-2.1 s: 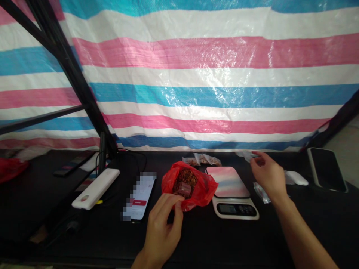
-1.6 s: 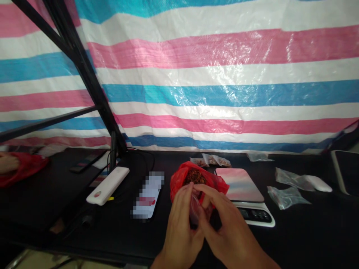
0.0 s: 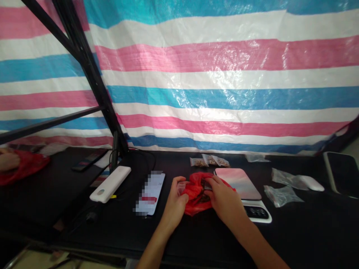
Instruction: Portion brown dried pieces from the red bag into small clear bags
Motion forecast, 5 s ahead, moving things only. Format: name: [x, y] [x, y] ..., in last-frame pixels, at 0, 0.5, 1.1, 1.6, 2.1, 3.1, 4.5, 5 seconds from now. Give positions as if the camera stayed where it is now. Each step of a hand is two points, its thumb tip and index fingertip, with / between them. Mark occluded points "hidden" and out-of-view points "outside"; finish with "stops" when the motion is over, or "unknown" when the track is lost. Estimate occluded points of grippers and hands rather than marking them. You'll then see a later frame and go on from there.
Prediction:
small clear zip bag: [181, 188] [180, 188] [178, 188] [173, 187] [189, 196] [188, 195] [174, 189] [184, 195]
small clear scoop cup: [206, 187] [207, 189] [205, 189] [209, 189] [203, 187] [195, 185] [200, 188] [187, 188]
left hand: [187, 199]/[186, 180] [187, 198]/[191, 178] [187, 197]/[189, 178] [181, 187]/[173, 169] [189, 196]/[185, 178] [193, 193]/[192, 188] [180, 187]/[179, 187] [184, 194]/[186, 191]
right hand: [209, 190]/[204, 183] [207, 190]/[203, 184] [206, 189]/[201, 183] [206, 190]/[202, 182] [205, 192]/[200, 180] [204, 189]/[194, 181] [203, 193]/[195, 183] [197, 197]/[181, 186]

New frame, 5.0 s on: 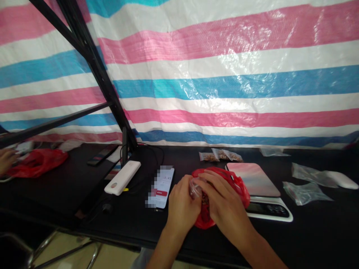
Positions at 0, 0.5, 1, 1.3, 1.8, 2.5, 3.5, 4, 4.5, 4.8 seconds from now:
red plastic bag of brown dried pieces: [216, 196] [216, 196] [212, 199] [216, 200] [218, 203] [215, 206] [213, 208] stops
small clear zip bag: [195, 190] [185, 187] [189, 183] [189, 182] [195, 186] [187, 184] [190, 187] [193, 191] stops
small clear scoop cup: [199, 183] [208, 178] [216, 183] [219, 181] [217, 185] [212, 188] [205, 183] [196, 187] [194, 187] [194, 183]
left hand: [195, 188]/[197, 186] [191, 187]/[190, 185] [197, 186]/[195, 183] [197, 182]/[195, 179] [203, 186]/[206, 180] [198, 184]/[197, 178] [195, 184]/[193, 181] [198, 190]/[197, 182] [200, 193]/[196, 184] [202, 190]/[198, 185]
right hand: [209, 192]/[192, 181] [214, 183]/[203, 174] [221, 189]/[213, 179] [222, 185]/[219, 178] [225, 189]/[211, 178] [216, 188]/[208, 183] [210, 185]/[204, 177] [211, 194]/[192, 182] [206, 192]/[192, 180] [209, 190]/[193, 182]

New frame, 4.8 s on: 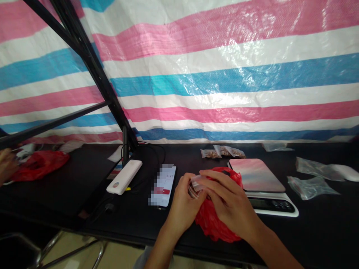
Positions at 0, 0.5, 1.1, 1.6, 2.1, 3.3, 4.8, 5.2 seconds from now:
red plastic bag of brown dried pieces: [217, 206] [217, 206] [219, 202] [218, 201] [217, 201] [217, 201] [220, 193] [221, 196]
small clear zip bag: [193, 190] [182, 196] [191, 190] [188, 188] [194, 188] [186, 186] [190, 184] [200, 185]
small clear scoop cup: [197, 181] [220, 192] [213, 190] [213, 185] [208, 180] [214, 178] stops
left hand: [205, 187]/[201, 182] [189, 186]/[184, 191] [203, 187]/[195, 189] [202, 183]/[194, 185] [199, 185]/[198, 185] [194, 177]/[189, 180] [203, 179]/[198, 183] [207, 183]/[202, 173]
right hand: [212, 188]/[196, 179] [226, 193]/[215, 188] [222, 191]/[210, 184] [218, 188]/[210, 180] [214, 184]/[207, 174] [220, 180]/[210, 171] [219, 187]/[213, 178] [220, 184]/[213, 174]

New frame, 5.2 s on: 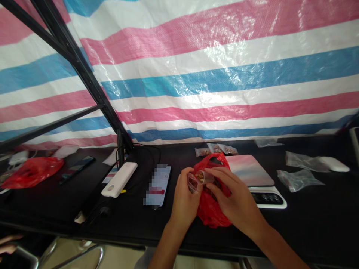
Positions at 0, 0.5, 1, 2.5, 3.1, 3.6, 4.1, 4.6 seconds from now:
red plastic bag of brown dried pieces: [213, 192] [213, 192] [213, 192] [213, 189] [204, 177] [202, 177] [202, 180] [202, 180]
small clear zip bag: [193, 184] [195, 186] [181, 182] [251, 157] [241, 166] [244, 166] stops
left hand: [199, 181]/[195, 172] [203, 185]/[197, 171] [188, 179]/[178, 164] [222, 227]/[225, 203] [199, 188]/[202, 179] [207, 210]/[221, 200] [219, 225]/[232, 229] [221, 229]/[235, 234]
right hand: [211, 182]/[204, 172] [211, 182]/[197, 176] [209, 185]/[200, 173] [260, 156]/[259, 154] [244, 167]/[239, 164] [270, 163]/[262, 161] [258, 167]/[251, 164] [271, 166]/[261, 165]

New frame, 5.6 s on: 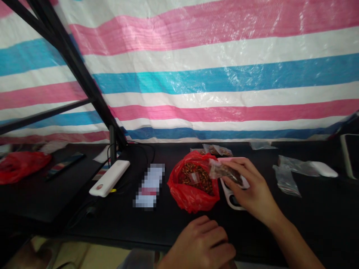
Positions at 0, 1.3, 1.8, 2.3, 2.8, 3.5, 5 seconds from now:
red plastic bag of brown dried pieces: [194, 182] [194, 182] [194, 182] [188, 175] [183, 173] [178, 174] [184, 179]
small clear zip bag: [224, 172] [245, 161] [246, 171] [244, 172] stops
left hand: [226, 248]/[228, 253] [223, 244]/[228, 249] [218, 242]/[230, 250] [192, 198]/[202, 189] [185, 191]/[192, 190] [183, 194]/[193, 195] [196, 205]/[207, 200]
right hand: [224, 175]/[220, 163] [247, 164]/[243, 153] [243, 171]/[240, 164] [230, 174]/[220, 169] [209, 170]/[205, 166] [204, 161]/[201, 165] [252, 156]/[244, 154]

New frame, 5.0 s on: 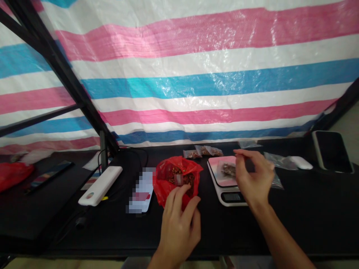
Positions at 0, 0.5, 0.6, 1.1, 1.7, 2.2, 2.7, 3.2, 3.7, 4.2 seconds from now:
small clear zip bag: [227, 170] [227, 170] [227, 170] [233, 170] [197, 178] [200, 177] [228, 168] stops
left hand: [189, 206]/[200, 200] [193, 191]/[195, 174] [192, 189]/[193, 173] [185, 189]/[187, 178] [177, 186]/[181, 183] [172, 189]/[178, 186] [175, 189]/[181, 187] [178, 189]/[183, 187] [181, 192]/[189, 192] [181, 195]/[189, 195]
right hand: [239, 156]/[232, 154] [249, 158]/[241, 159] [250, 159]/[242, 159] [236, 167]/[234, 160] [203, 181]/[192, 175] [200, 177]/[195, 171] [230, 168]/[228, 159] [244, 164]/[241, 155] [244, 164]/[241, 155] [232, 170]/[228, 161]

